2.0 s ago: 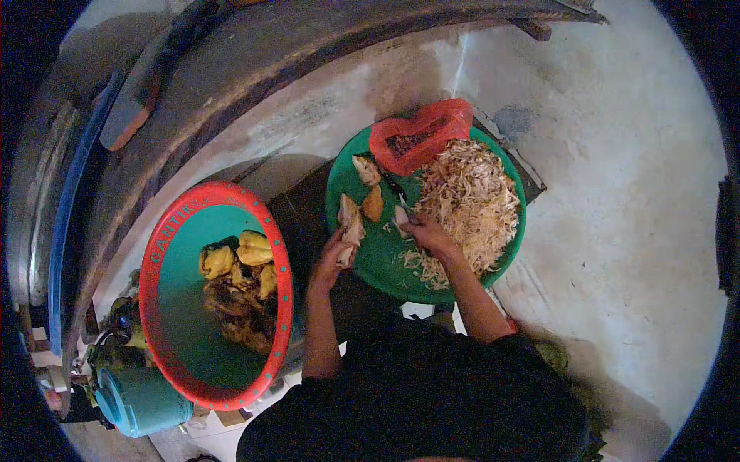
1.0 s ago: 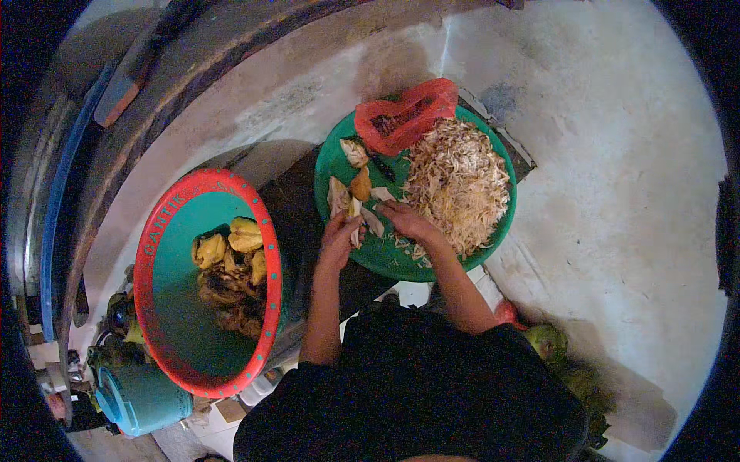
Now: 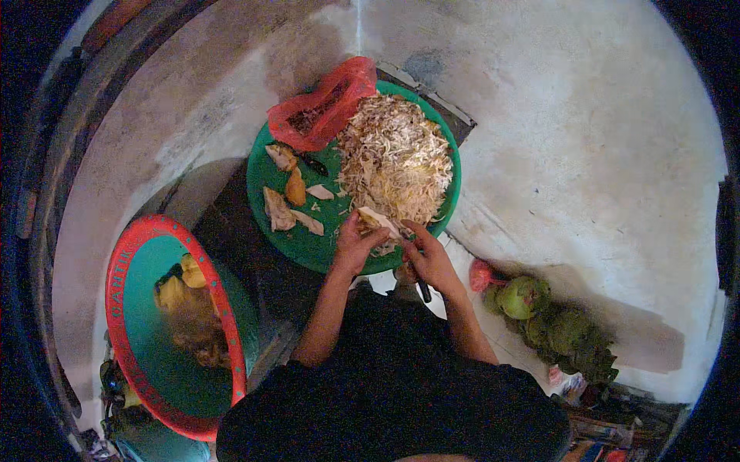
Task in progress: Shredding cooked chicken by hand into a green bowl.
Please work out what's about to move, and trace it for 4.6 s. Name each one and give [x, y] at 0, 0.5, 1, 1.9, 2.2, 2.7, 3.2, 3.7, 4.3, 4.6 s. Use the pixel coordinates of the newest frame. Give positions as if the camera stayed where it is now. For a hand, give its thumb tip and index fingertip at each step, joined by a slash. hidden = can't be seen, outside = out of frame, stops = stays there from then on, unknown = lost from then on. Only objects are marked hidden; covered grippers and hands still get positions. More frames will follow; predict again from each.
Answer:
chicken chunk with yellow skin: [377, 221] [370, 216] [365, 227] [360, 218] [356, 220] [361, 218] [362, 214] [364, 215] [356, 214] [357, 213]
black-handled knife: [421, 284] [428, 280] [427, 284] [435, 277] [432, 276] [427, 274] [427, 275] [428, 274] [428, 275] [427, 269]
left hand: [386, 233]/[376, 212] [384, 225]/[374, 211] [375, 235]/[369, 222] [376, 224]/[367, 216] [374, 225]/[365, 215] [378, 224]/[369, 212] [371, 224]/[366, 208] stops
right hand: [406, 244]/[405, 226] [402, 234]/[396, 218] [398, 240]/[394, 223] [398, 241]/[389, 231] [400, 230]/[391, 217] [396, 227]/[392, 210] [394, 228]/[388, 214] [396, 228]/[390, 213] [392, 231]/[385, 223] [396, 219]/[393, 202]

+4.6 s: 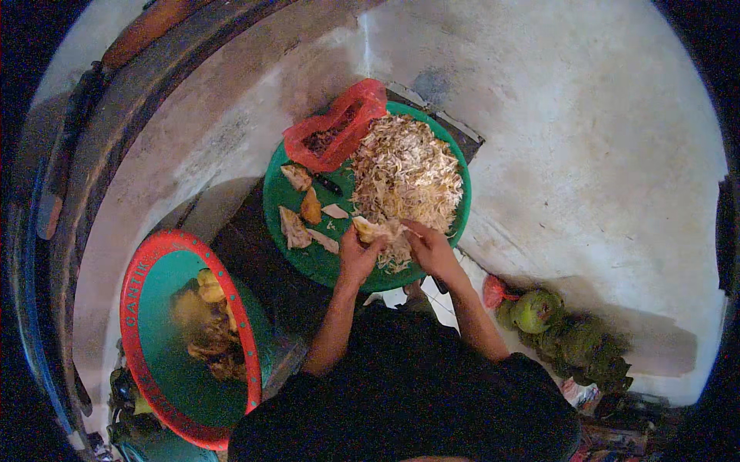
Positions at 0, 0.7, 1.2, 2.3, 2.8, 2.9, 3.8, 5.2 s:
chicken chunk with yellow skin: [370, 230] [372, 232] [374, 232] [374, 231] [380, 232] [381, 232] [365, 217] [362, 207]
black-handled knife: [439, 283] [441, 283] [444, 287] [449, 285] [444, 286] [444, 285] [436, 256] [441, 248]
left hand: [384, 237]/[375, 227] [383, 238]/[378, 230] [379, 237]/[380, 231] [381, 236]/[382, 231] [387, 236]/[385, 231] [387, 236]/[386, 231] [376, 221]/[374, 216] [375, 212]/[373, 208]
right hand: [408, 235]/[404, 219] [409, 236]/[405, 220] [408, 244]/[401, 229] [416, 242]/[407, 229] [408, 245]/[399, 233] [410, 242]/[401, 229] [401, 215]/[399, 198] [403, 210]/[394, 197]

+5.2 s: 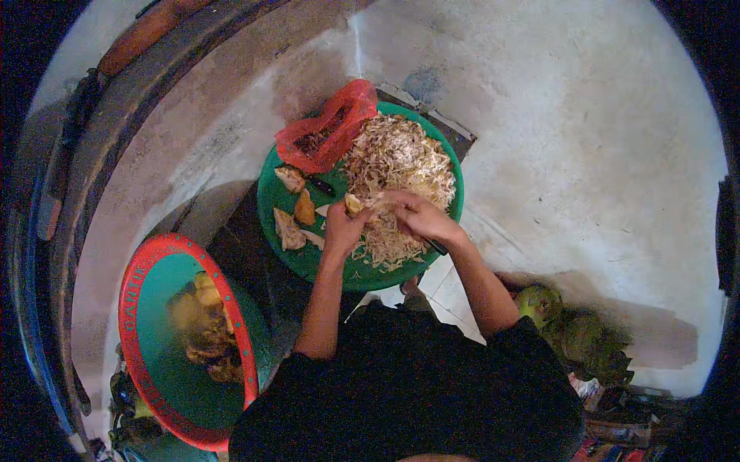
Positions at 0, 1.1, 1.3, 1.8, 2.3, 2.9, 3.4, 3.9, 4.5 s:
chicken chunk with yellow skin: [356, 206] [375, 222] [375, 222] [358, 213] [366, 230] [368, 228] [378, 226] stops
black-handled knife: [436, 245] [448, 282] [442, 276] [441, 254] [438, 264] [433, 276] [429, 272] [433, 279] [438, 273]
left hand: [370, 210]/[368, 206] [385, 230]/[385, 220] [387, 234]/[385, 219] [368, 224]/[370, 210] [376, 236]/[368, 228] [382, 231]/[381, 228] [377, 228]/[374, 217] stops
right hand: [397, 207]/[388, 195] [419, 241]/[416, 225] [408, 235]/[399, 220] [409, 215]/[405, 204] [410, 253]/[408, 240] [407, 233]/[399, 221] [402, 229]/[395, 215] [400, 237]/[391, 223] [404, 229]/[397, 218]

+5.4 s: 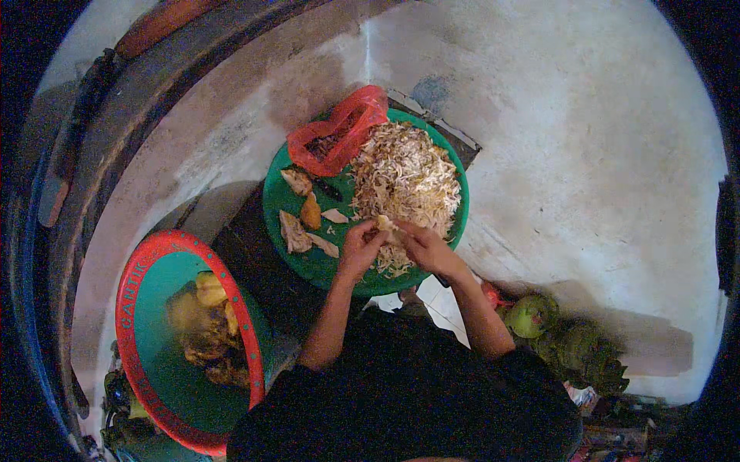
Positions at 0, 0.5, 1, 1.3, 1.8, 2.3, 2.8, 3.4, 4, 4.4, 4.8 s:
left hand: [385, 232]/[386, 228] [385, 232]/[384, 231] [387, 232]/[386, 227] [384, 231]/[381, 222] [383, 232]/[382, 220] [384, 232]/[382, 221] [384, 232]/[382, 227] [384, 230]/[380, 223] [383, 228]/[379, 217] stops

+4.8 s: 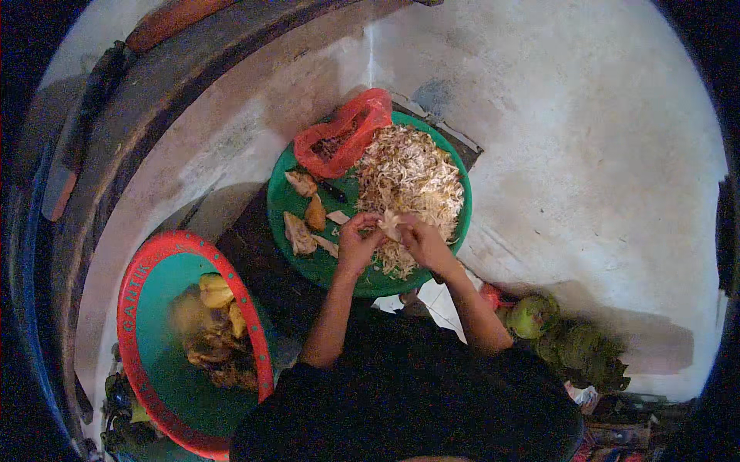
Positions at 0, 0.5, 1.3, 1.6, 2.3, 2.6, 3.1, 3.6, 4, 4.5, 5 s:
black-handled knife: [436, 276] [438, 275] [434, 281] [440, 279] [432, 282] [426, 286] [424, 287] [428, 290] [435, 282] [438, 275] [433, 270]
right hand: [405, 232]/[400, 214] [413, 224]/[411, 211] [399, 234]/[395, 222] [407, 232]/[403, 218] [403, 233]/[401, 215] [401, 239]/[399, 221] [403, 238]/[399, 220] [399, 244]/[398, 225] [414, 234]/[414, 215] [417, 225]/[413, 208] [415, 221]/[412, 204]

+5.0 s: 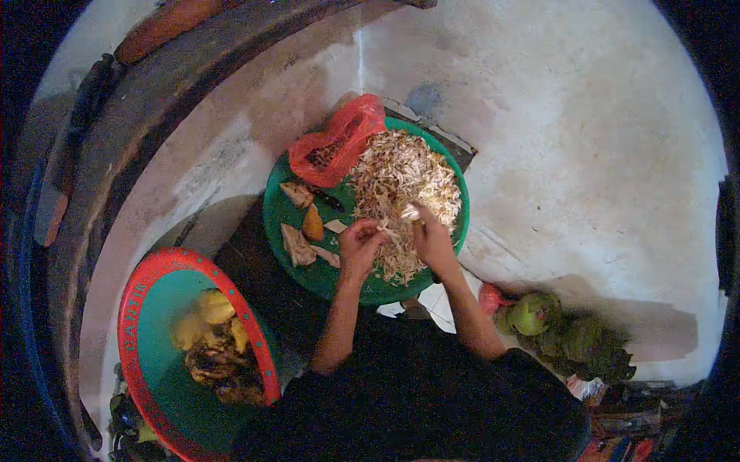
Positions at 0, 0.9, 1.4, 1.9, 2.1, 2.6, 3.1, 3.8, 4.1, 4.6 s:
right hand: [415, 227]/[410, 210] [412, 232]/[408, 215] [403, 245]/[396, 229] [401, 242]/[397, 228] [407, 237]/[405, 222] [400, 247]/[395, 226] [407, 235]/[401, 220] [408, 237]/[403, 222] [408, 232]/[402, 223] [405, 233]/[399, 229]

